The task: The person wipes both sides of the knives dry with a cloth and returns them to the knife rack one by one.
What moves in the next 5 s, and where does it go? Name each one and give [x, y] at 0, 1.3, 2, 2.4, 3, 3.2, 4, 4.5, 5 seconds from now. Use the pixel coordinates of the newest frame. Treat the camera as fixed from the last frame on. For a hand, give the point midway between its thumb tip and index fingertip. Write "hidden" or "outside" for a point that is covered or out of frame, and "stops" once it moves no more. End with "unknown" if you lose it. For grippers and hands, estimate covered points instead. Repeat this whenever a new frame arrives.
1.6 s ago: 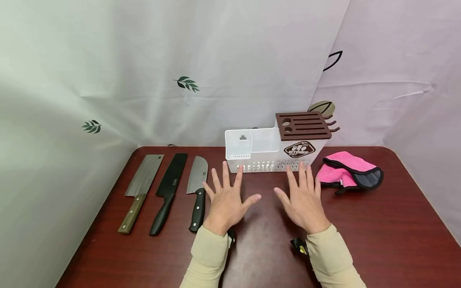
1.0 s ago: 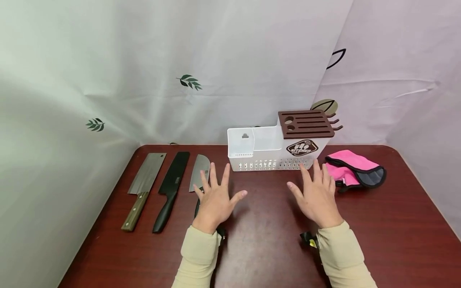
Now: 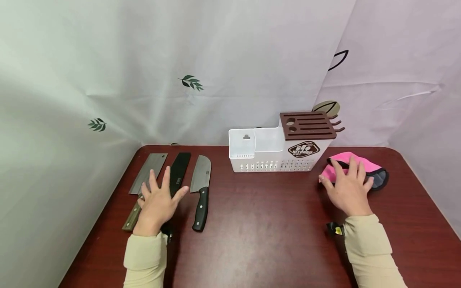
cleaver with wooden handle: [146, 182] [146, 183] [147, 182] [147, 180] [145, 176] [152, 171] [194, 167] [220, 178] [243, 191]
pink cloth with black trim: [354, 170] [354, 170] [353, 171] [354, 172] [365, 165] [364, 165] [336, 168] [307, 174] [283, 183]
left hand: [171, 178] [132, 207] [133, 206] [135, 200] [132, 198] [137, 195] [171, 196] [197, 207] [218, 216]
right hand: [327, 168] [338, 172] [351, 178] [356, 177] [373, 171] [371, 170] [344, 176] [315, 186] [293, 193]

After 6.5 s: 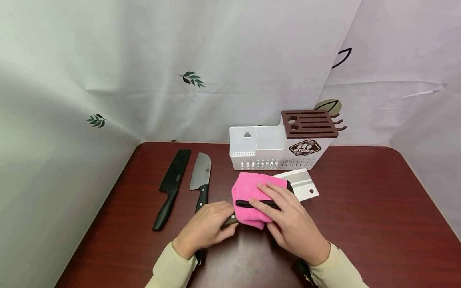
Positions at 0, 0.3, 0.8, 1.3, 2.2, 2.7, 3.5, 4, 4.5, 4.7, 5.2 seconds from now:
cleaver with wooden handle: [257, 201] [259, 201] [262, 198] [262, 195] [261, 193] [259, 190] [260, 191] [262, 191] stops
pink cloth with black trim: [258, 199] [260, 199] [267, 194] [279, 185] [291, 182] [290, 183] [279, 193] [274, 195] [269, 196] [270, 195] [272, 190]
left hand: [235, 222] [236, 221] [236, 218] [236, 216] [232, 214] [231, 212] [232, 213] [233, 213] [235, 214] stops
right hand: [257, 213] [260, 211] [267, 205] [278, 196] [293, 190] [292, 193] [280, 205] [274, 208] [267, 207] [266, 205] [267, 201]

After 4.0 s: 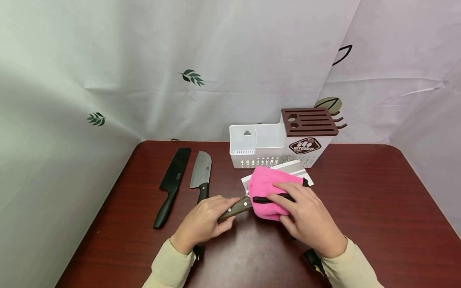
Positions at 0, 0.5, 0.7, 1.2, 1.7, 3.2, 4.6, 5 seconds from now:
pink cloth with black trim: [274, 193] [269, 194] [270, 193] [272, 188] [279, 183] [299, 177] [300, 172] [297, 174]
right hand: [274, 206] [267, 205] [266, 203] [267, 199] [277, 191] [306, 182] stops

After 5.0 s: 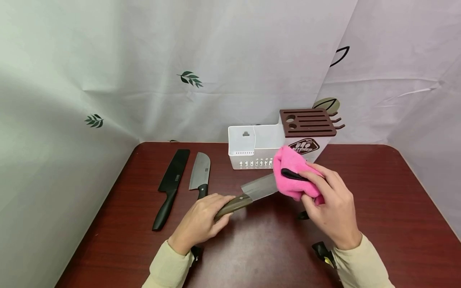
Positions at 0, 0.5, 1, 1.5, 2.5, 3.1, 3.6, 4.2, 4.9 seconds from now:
pink cloth with black trim: [295, 174] [284, 178] [272, 187] [262, 195] [264, 192] [281, 179] [292, 172] [300, 170] [291, 180]
right hand: [304, 182] [294, 189] [278, 200] [266, 208] [258, 208] [277, 191] [291, 183] [302, 183] [293, 192]

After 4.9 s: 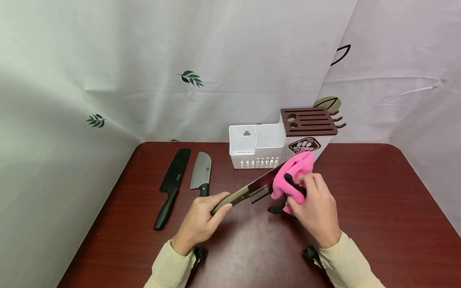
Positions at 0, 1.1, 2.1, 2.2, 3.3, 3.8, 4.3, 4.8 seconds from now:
cleaver with wooden handle: [259, 189] [260, 188] [261, 190] [261, 190] [260, 188] [257, 184] [255, 181] [250, 177]
pink cloth with black trim: [292, 179] [273, 189] [287, 178] [289, 177] [302, 172] [296, 178] [289, 184] [294, 183]
left hand: [230, 205] [231, 204] [233, 206] [233, 206] [231, 204] [228, 202] [225, 201] [214, 195]
right hand: [295, 191] [272, 201] [284, 186] [286, 184] [303, 181] [296, 188] [290, 193] [296, 189]

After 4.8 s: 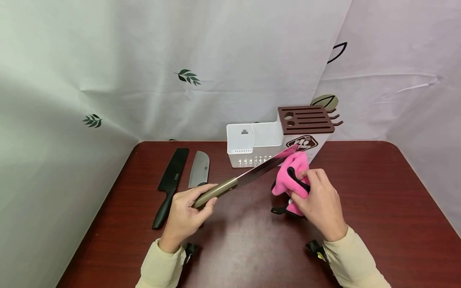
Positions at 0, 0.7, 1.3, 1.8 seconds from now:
cleaver with wooden handle: [248, 176] [239, 169] [221, 140] [237, 87]
left hand: [211, 194] [195, 179] [187, 121] [208, 50]

